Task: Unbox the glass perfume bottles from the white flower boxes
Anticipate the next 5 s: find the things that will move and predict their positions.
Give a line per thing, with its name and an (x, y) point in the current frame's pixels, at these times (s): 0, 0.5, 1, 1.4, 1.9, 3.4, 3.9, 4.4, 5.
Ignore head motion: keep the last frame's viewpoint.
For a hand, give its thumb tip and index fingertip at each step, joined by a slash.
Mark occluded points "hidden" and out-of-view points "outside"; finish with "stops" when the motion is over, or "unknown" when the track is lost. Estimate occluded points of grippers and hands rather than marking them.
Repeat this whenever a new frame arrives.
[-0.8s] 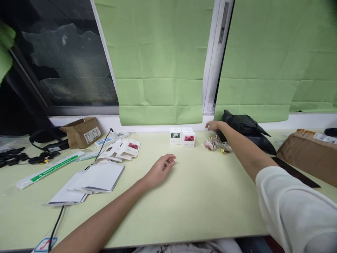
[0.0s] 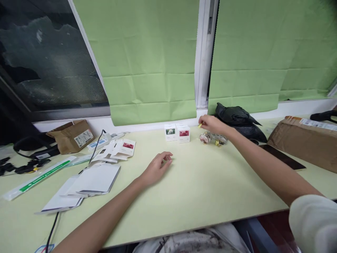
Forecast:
white box with red flower picture: (184, 134) (184, 134) (184, 134) (183, 135) (183, 141) (171, 159) (171, 162) (168, 159) (167, 158)
gold bottle cap: (200, 126) (199, 143) (201, 142) hidden hidden (201, 144) stops
right hand: (202, 126)/(199, 124) (202, 138)/(197, 139) (202, 137)/(198, 137) (186, 134)/(184, 126) (183, 140)/(181, 136) (179, 154)/(179, 150) (177, 159)/(176, 153) (184, 157)/(178, 149) (177, 158)/(179, 165)

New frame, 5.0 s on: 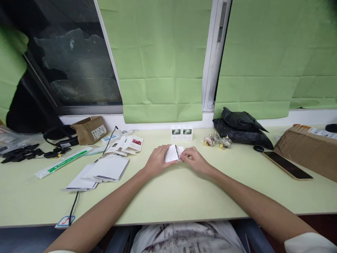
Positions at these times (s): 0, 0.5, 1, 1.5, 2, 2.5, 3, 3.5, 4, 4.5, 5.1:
white box with red flower picture: (172, 155) (174, 157) (170, 159) (161, 143) (166, 148) (170, 147) (170, 147) (171, 147) (171, 147) (171, 147) (173, 151)
white cardboard insert: hidden (183, 158) (185, 158) (195, 151) stops
left hand: (177, 162)/(173, 147) (180, 168)/(178, 149) (175, 166)/(173, 153) (165, 146)/(160, 139) (165, 143)/(168, 144) (169, 151)/(173, 146) (169, 152)/(172, 145) (169, 148)/(172, 144) (170, 150)/(174, 145) (168, 150)/(173, 143) (171, 151)/(172, 145)
right hand: (181, 155)/(183, 162) (184, 157)/(185, 160) (194, 156)/(196, 160) (202, 146)/(200, 146) (178, 156)/(179, 152) (184, 152)/(182, 150) (184, 151)/(182, 149) (187, 157)/(181, 149) (182, 153)/(180, 150) (181, 156)/(179, 149) (184, 150)/(183, 152)

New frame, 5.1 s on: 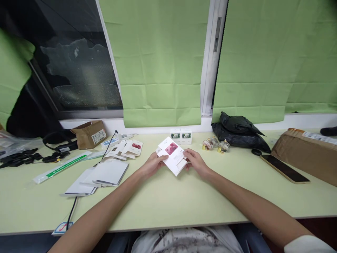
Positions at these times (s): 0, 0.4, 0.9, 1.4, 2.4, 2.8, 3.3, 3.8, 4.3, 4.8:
white box with red flower picture: (173, 155) (177, 148) (176, 152) (177, 157) (138, 146) stops
white cardboard insert: (193, 155) (193, 155) (193, 155) (193, 155) (193, 155) (193, 155) (193, 155) (180, 160) (178, 158) (177, 175)
left hand: (170, 155)/(171, 149) (173, 157)/(174, 150) (171, 155)/(174, 150) (171, 154)/(173, 151) (136, 149)/(138, 146) (148, 154)/(146, 153) (158, 154)/(160, 151) (173, 169)/(172, 154) (174, 164)/(170, 145) (177, 170)/(176, 166)
right hand: (183, 153)/(182, 156) (182, 155)/(184, 154) (183, 154)/(181, 151) (184, 152)/(183, 154) (188, 150)/(186, 150) (188, 151)/(186, 151) (196, 150)/(194, 148) (187, 157)/(187, 154) (188, 152)/(186, 151) (182, 164)/(179, 155)

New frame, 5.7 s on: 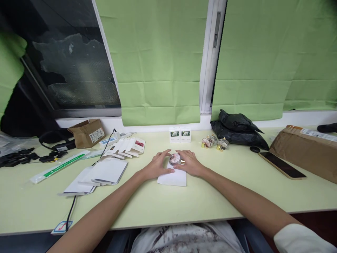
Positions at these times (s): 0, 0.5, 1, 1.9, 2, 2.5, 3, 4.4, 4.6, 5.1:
glass perfume bottle with pink petals: (175, 159) (178, 158) (184, 153) (183, 154) (184, 155) (185, 157) (178, 161) stops
gold bottle cap: (182, 162) hidden hidden (190, 148) (190, 148) (186, 149) (178, 153) stops
left hand: (174, 172)/(172, 150) (173, 171)/(173, 155) (173, 170)/(173, 164) (172, 168)/(173, 163) (172, 168)/(173, 163) (172, 166)/(173, 162) (176, 168)/(176, 157) (178, 165)/(178, 156) (179, 165)/(178, 160) (179, 165)/(178, 161)
right hand: (174, 167)/(175, 151) (178, 165)/(179, 150) (184, 158)/(186, 148) (187, 149)/(188, 150) (187, 149)/(188, 150) (184, 151)/(189, 152) (178, 157)/(180, 156) (179, 157)/(177, 154) stops

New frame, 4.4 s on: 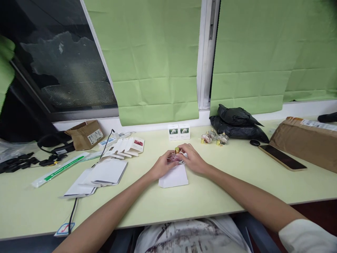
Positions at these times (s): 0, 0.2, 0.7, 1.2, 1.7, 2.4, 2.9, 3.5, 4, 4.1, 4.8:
gold bottle cap: (177, 150) (177, 150) (177, 150) (179, 148) (179, 147) (183, 141) (190, 146) hidden hidden hidden (190, 150)
left hand: (179, 162)/(178, 153) (179, 162)/(178, 157) (179, 162)/(178, 158) (179, 162)/(179, 158) (179, 162)/(178, 157) (179, 161)/(179, 154) (176, 159)/(176, 152) (176, 158)/(177, 153) (175, 155)/(175, 157) (175, 156)/(175, 158) (171, 153)/(173, 151)
right hand: (178, 154)/(177, 152) (178, 154)/(176, 151) (179, 154)/(177, 151) (181, 152)/(177, 150) (180, 151)/(179, 148) (184, 145)/(182, 138) (191, 149)/(188, 145) (183, 152)/(173, 146) (181, 155)/(178, 155) (182, 153)/(180, 154) (195, 147)/(194, 149)

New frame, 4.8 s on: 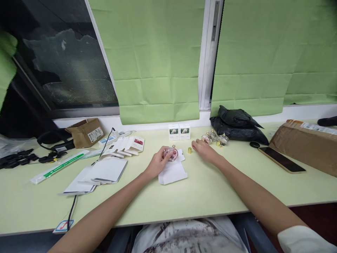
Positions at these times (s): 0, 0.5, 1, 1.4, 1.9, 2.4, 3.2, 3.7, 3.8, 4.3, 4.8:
glass perfume bottle with pink petals: (171, 154) (172, 154) (177, 158) (208, 145) (219, 145) (217, 147) (218, 145) stops
left hand: (171, 152)/(173, 151) (172, 153)/(173, 150) (178, 158)/(179, 154) (169, 152)/(170, 145) (170, 153)/(172, 147) (170, 153)/(172, 148) (171, 154)/(173, 149) stops
right hand: (194, 147)/(193, 149) (188, 145)/(185, 141) (181, 153)/(180, 153) (206, 137)/(207, 138) (220, 137)/(220, 136) (219, 141)/(217, 141) (221, 137)/(218, 135) (212, 131)/(209, 131) (202, 141)/(200, 141) (196, 153)/(192, 151) (196, 151)/(189, 149)

